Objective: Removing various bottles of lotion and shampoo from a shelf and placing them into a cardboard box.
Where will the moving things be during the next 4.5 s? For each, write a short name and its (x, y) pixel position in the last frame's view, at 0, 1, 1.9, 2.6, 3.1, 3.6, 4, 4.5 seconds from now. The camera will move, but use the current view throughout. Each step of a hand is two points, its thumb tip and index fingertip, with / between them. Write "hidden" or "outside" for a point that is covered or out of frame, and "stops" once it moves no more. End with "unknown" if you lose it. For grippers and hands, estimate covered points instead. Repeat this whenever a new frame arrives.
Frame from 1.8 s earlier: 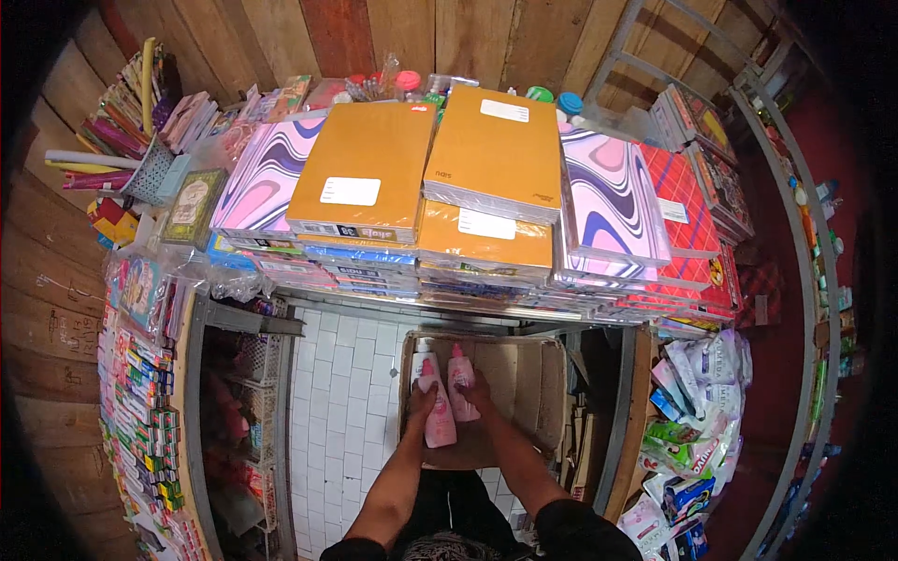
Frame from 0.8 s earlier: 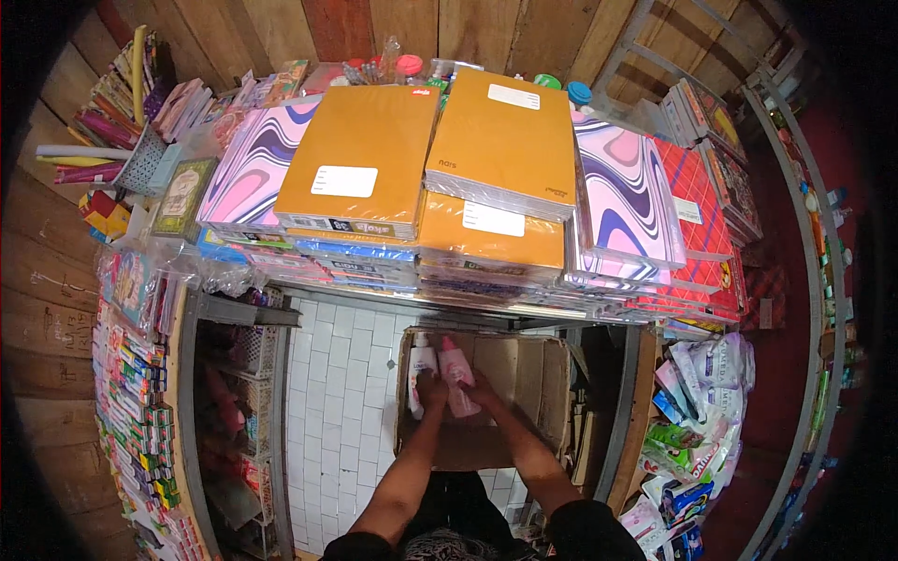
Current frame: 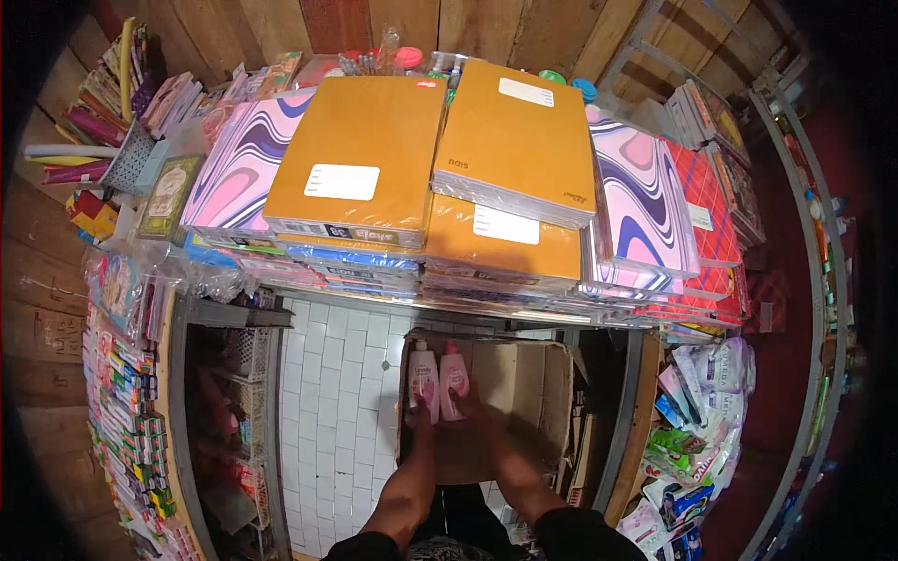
light pink lotion bottle: (425, 384) (436, 394) (444, 393) (444, 393) (444, 393) hidden hidden hidden
left hand: (427, 395)/(411, 391) (420, 394)/(407, 390) (433, 393)/(421, 393) (498, 424)/(497, 425) (645, 480)/(644, 480) unknown
right hand: (448, 388)/(463, 375) (449, 392)/(458, 375) (462, 403)/(466, 399) (510, 418)/(509, 414) (647, 498)/(649, 491) unknown

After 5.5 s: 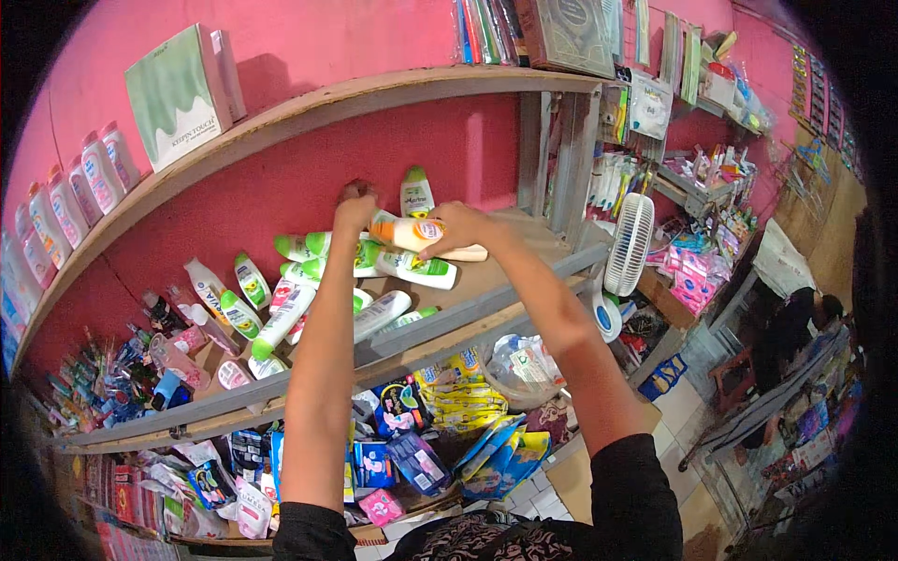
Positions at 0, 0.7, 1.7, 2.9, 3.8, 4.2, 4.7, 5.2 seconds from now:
peach pump bottle with orange top: (425, 236) (488, 214) (491, 213) (478, 228) (164, 532) outside outside outside
green and white lotion bottle: (417, 195) (422, 206) (441, 189) (378, 250) outside outside outside outside
left hand: (378, 192)/(373, 191) (425, 204)/(392, 197) (433, 188)/(408, 177) (362, 220)/(382, 220) outside outside outside outside
right hand: (435, 259)/(438, 231) (472, 219)/(487, 190) (475, 220)/(486, 195) (457, 187)/(454, 209) (135, 516)/(155, 512) outside outside outside

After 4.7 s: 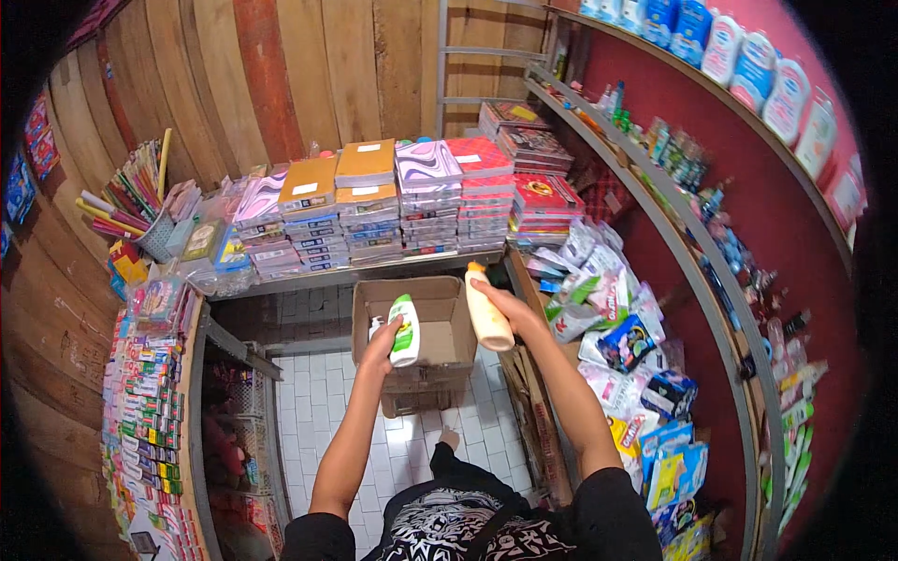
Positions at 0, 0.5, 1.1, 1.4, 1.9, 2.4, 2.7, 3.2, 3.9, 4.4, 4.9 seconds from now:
light pink lotion bottle: hidden hidden hidden hidden hidden hidden hidden hidden (392, 347) (393, 336) (383, 331)
pink pump bottle: (399, 335) (399, 335) (399, 335) (399, 335) (399, 335) (399, 335) (415, 339) (418, 346) (404, 345) (419, 356) (419, 356)
peach pump bottle with orange top: (487, 310) (449, 338) (414, 352) (413, 348) (418, 357) (399, 355) (412, 360) stops
green and white lotion bottle: (403, 331) (385, 327) (382, 343) (383, 339) (385, 337) (380, 339) (380, 335) (382, 343) (374, 332) (393, 320) (416, 327)
left hand: (399, 317)/(409, 322) (387, 335)/(393, 340) (392, 364)/(382, 363) (397, 359)/(390, 358) (398, 357)/(395, 358) (391, 358)/(386, 357) (390, 356)/(387, 357) (395, 360)/(391, 363) (386, 352)/(385, 353) (401, 344)/(403, 345) (417, 356)/(401, 341)
right hand: (473, 283)/(469, 300) (434, 320)/(432, 333) (398, 347)/(410, 337) (409, 342)/(417, 327) (424, 360)/(429, 345) (396, 363)/(405, 344) (421, 369)/(431, 349) (424, 368)/(431, 359) (395, 363)/(408, 355) (404, 345)/(407, 352) (427, 350)/(441, 350)

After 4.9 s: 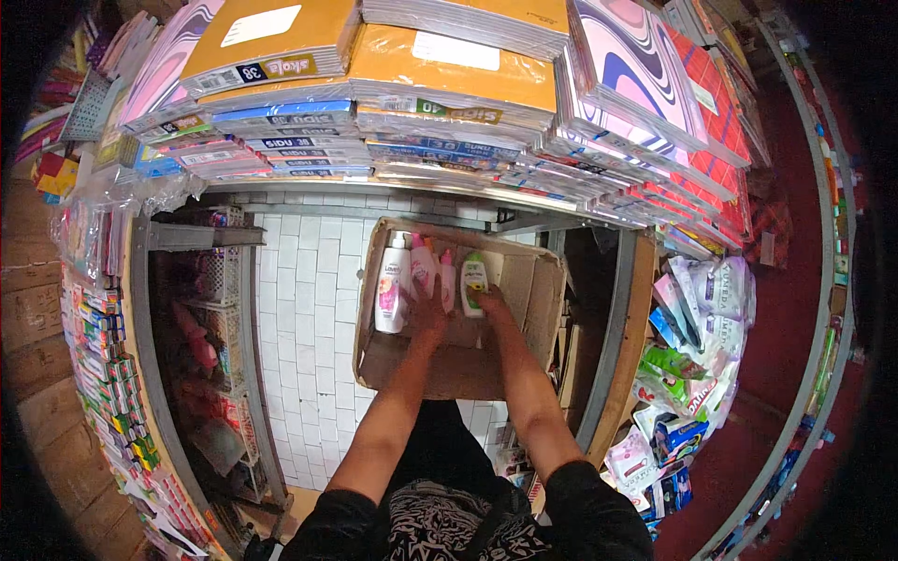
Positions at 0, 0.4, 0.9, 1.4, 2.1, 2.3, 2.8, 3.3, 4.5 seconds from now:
light pink lotion bottle: (422, 269) (448, 269) (444, 311) (444, 311) (444, 311) (444, 311) (444, 311) (444, 311) hidden
green and white lotion bottle: (474, 285) (493, 279) (486, 292) stops
open cardboard box: (462, 311) (462, 311) (462, 311) (475, 320) (474, 312) (476, 315) (477, 339) (474, 338) (487, 290)
left hand: (459, 306)/(443, 276) (451, 313)/(452, 280) (457, 315)/(439, 292) (383, 344)/(369, 316) (384, 349)/(376, 316) (385, 357)/(376, 323) (388, 387)/(385, 356) (398, 379)/(378, 350) outside
right hand: (473, 290)/(490, 285) (480, 288)/(487, 276) (480, 308)/(487, 293) (535, 376)/(568, 351) (538, 375)/(569, 347) (536, 385)/(566, 354) (540, 408)/(568, 380) (548, 396)/(572, 381) outside

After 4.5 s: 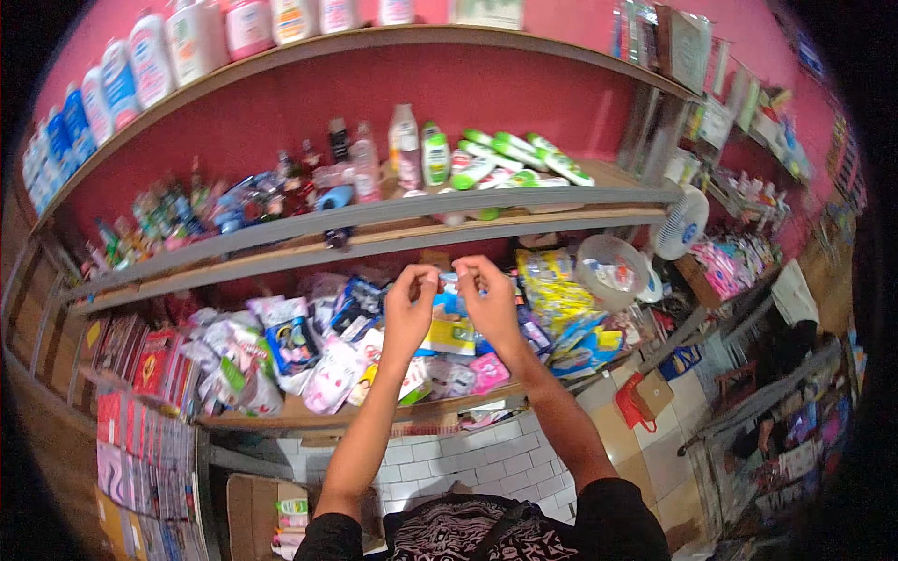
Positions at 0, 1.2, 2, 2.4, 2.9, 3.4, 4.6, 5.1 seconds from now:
green and white lotion bottle: (567, 168) (567, 168) (574, 176) (570, 179) (579, 171) (552, 142) (313, 494) (344, 543)
green and white lotion bottle: (550, 150) (550, 150) (547, 151) (555, 146) (586, 151) (591, 139) (274, 404) (297, 495)
left hand: (431, 275)/(436, 276) (572, 161)/(562, 156) (556, 162)/(544, 165) (553, 158)/(526, 148) (573, 160)/(567, 162) (533, 128)/(540, 132) (290, 500)/(300, 484) (327, 552)/(328, 537)
right hand: (460, 270)/(458, 267) (579, 135)/(579, 136) (542, 164)/(558, 154) (543, 155)/(565, 149) (578, 142)/(584, 153) (587, 127)/(578, 136) (265, 396)/(278, 412) (284, 494)/(298, 501)

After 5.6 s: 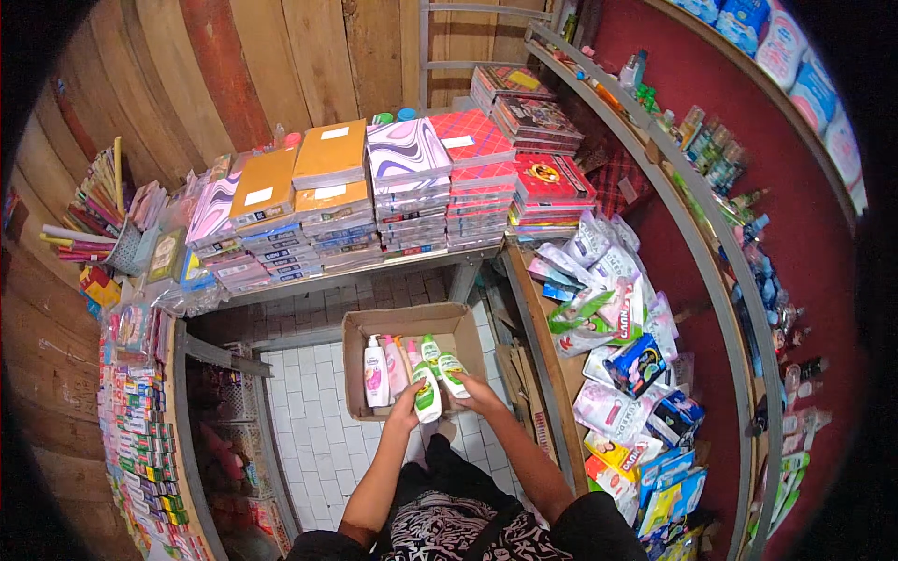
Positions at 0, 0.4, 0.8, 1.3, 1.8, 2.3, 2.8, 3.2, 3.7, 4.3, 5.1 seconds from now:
green and white lotion bottle: (425, 393) (435, 384) (419, 381) (390, 384) (472, 357) (457, 371) (445, 365) (444, 353) (444, 353) (444, 353) hidden
green and white lotion bottle: (453, 374) (459, 373) (438, 365) (406, 386) (484, 355) (465, 365) (455, 364) (451, 352) (451, 352) (451, 352) hidden
left hand: (422, 380)/(432, 379) (424, 376)/(427, 379) (423, 372)/(422, 375) (432, 371)/(421, 375) (460, 369)/(458, 359) (471, 377)/(465, 371) (448, 380)/(448, 382) (444, 369)/(447, 372) (489, 355)/(490, 355) (689, 470)/(688, 471) unknown
right hand: (454, 373)/(449, 374) (445, 374)/(445, 371) (437, 371)/(439, 367) (446, 399)/(449, 395) (464, 390)/(464, 388) (458, 390)/(460, 386) (439, 392)/(440, 388) (449, 369)/(446, 370) (515, 364)/(511, 361) (693, 478)/(694, 473) unknown

